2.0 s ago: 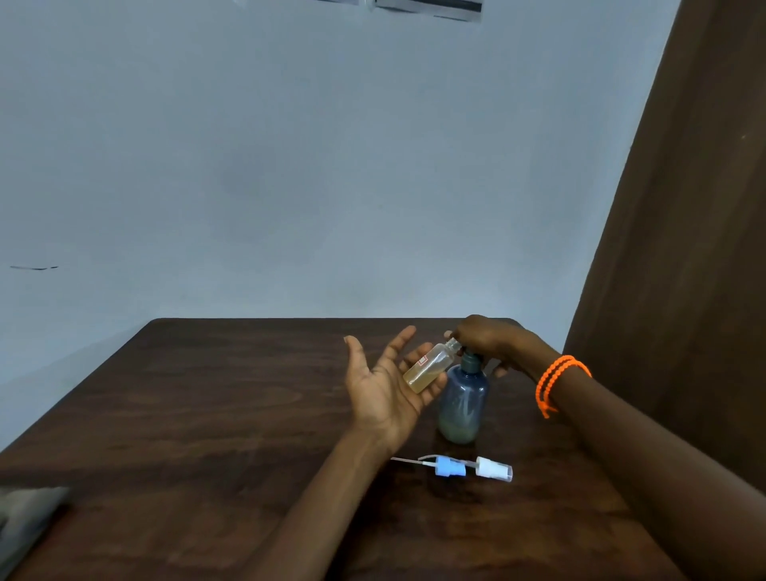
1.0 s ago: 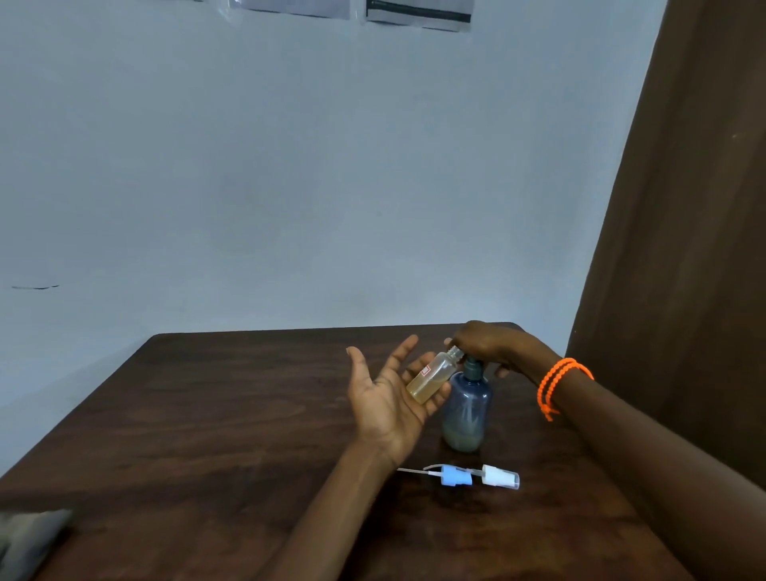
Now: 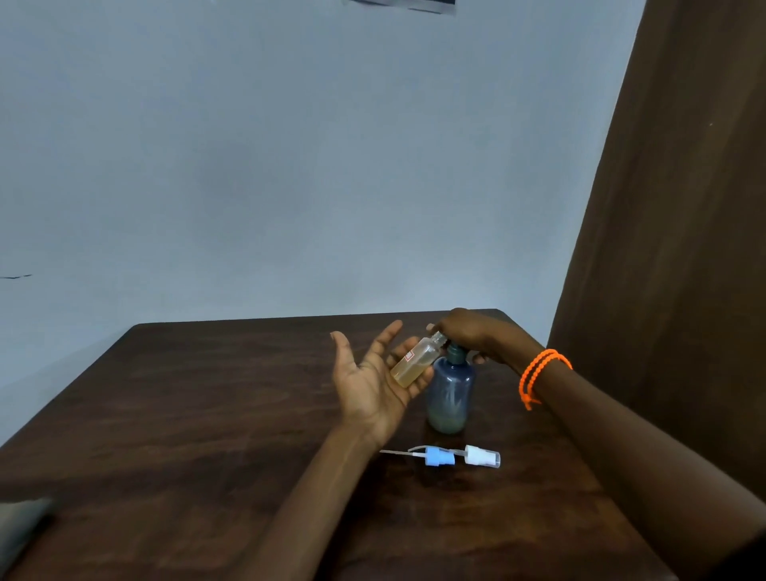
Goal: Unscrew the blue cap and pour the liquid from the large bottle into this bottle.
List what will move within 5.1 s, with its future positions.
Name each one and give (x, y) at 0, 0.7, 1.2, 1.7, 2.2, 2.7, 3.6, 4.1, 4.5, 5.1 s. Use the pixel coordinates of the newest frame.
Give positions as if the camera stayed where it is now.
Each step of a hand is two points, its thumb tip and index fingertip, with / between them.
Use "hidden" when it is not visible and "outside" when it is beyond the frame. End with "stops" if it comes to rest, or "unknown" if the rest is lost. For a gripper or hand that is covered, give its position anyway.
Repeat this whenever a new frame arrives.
right hand: (441, 334)/(438, 349) (442, 331)/(437, 344) (439, 325)/(442, 341) (436, 326)/(440, 342) (436, 320)/(433, 338) (436, 320)/(440, 335) (436, 322)/(443, 338) (445, 330)/(440, 344) (442, 328)/(443, 343) (439, 328)/(439, 343)

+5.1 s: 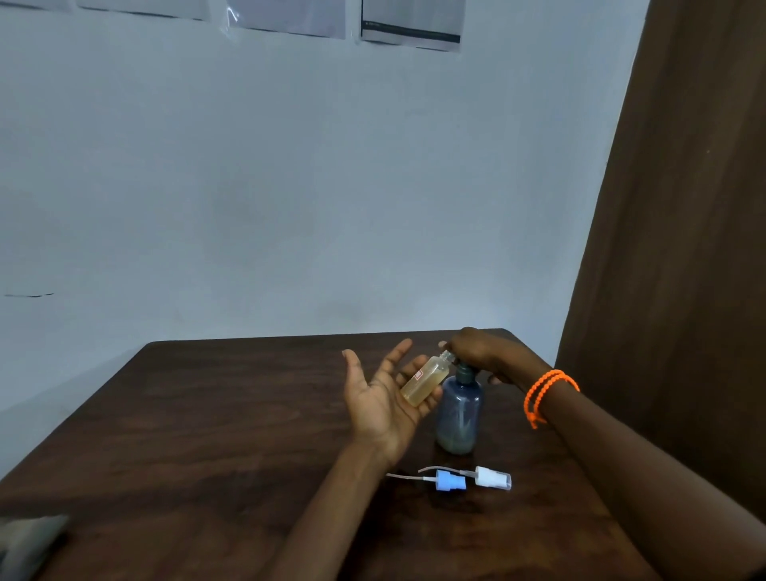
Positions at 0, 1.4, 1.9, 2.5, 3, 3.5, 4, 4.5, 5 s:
right hand: (448, 348)/(448, 363) (444, 345)/(449, 362) (446, 348)/(448, 363) (440, 341)/(449, 360) (445, 345)/(451, 361) (441, 344)/(448, 361) (441, 345)/(450, 363) (435, 320)/(450, 356) (433, 382)/(420, 343)

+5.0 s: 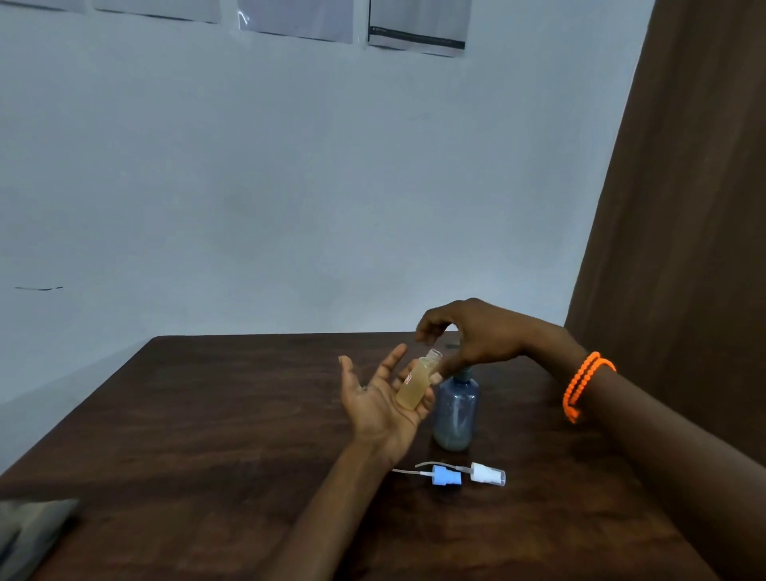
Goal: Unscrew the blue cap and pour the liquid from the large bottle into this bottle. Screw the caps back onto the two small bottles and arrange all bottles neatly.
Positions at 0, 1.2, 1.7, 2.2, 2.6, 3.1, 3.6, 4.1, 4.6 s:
slim small clear bottle: (418, 381) (350, 455) (340, 455) (340, 454) (340, 458) (323, 440) (300, 419) stops
wider small clear bottle: hidden (353, 434) (353, 434) (353, 434) (353, 434) (353, 434) (353, 434) (366, 418) (366, 414)
blue spray cap with tube: (445, 476) (443, 475) (422, 438) (364, 402) (337, 422) (323, 409) (299, 389) stops
white spray cap with tube: (486, 474) (486, 474) (486, 474) (486, 474) (486, 474) (486, 474) (486, 475) (400, 347) (374, 374)
left hand: (351, 351)/(409, 352) (365, 475)/(354, 459) (355, 471)/(349, 455) (353, 474)/(349, 463) (351, 472)/(343, 460) (334, 450)/(322, 456) (321, 431)/(297, 409) (387, 414)/(349, 389) (386, 408)/(370, 409)
right hand: (431, 378)/(420, 341) (445, 495)/(444, 469) (415, 448)/(421, 440) (370, 401)/(363, 400) (330, 424)/(358, 420) (372, 444)/(406, 421) (480, 495)/(483, 479) (406, 346)/(389, 348) (393, 365)/(366, 373)

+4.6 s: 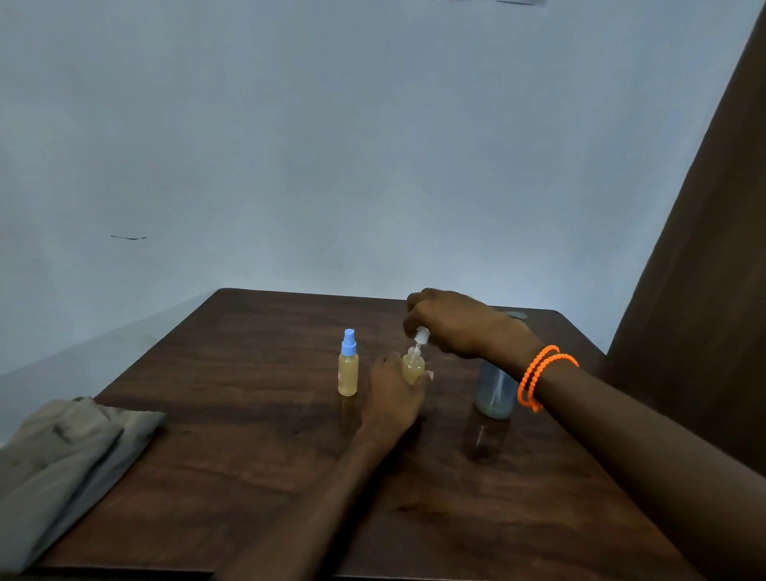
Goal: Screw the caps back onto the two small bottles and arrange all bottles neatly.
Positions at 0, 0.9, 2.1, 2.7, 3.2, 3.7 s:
slim small clear bottle: (347, 374) (347, 374) (347, 374) (347, 374) (355, 344) (363, 323)
wider small clear bottle: (413, 370) (409, 375) (411, 324) stops
blue spray cap with tube: (348, 343) (348, 343) (348, 343) (348, 343) (357, 318) (363, 300)
white spray cap with tube: (421, 337) (414, 344) (413, 300) stops
large blue pump bottle: (497, 380) (497, 380) (458, 314) stops
left hand: (430, 371)/(414, 370) (417, 384)/(404, 372) (424, 343)/(401, 324) (353, 402)/(316, 389) (374, 358)/(354, 353) (377, 336)/(361, 336)
right hand: (440, 329)/(414, 334) (473, 372)/(507, 363) (439, 337)/(457, 326) (458, 373)/(474, 356) (443, 375)/(454, 363) (443, 375)/(452, 365)

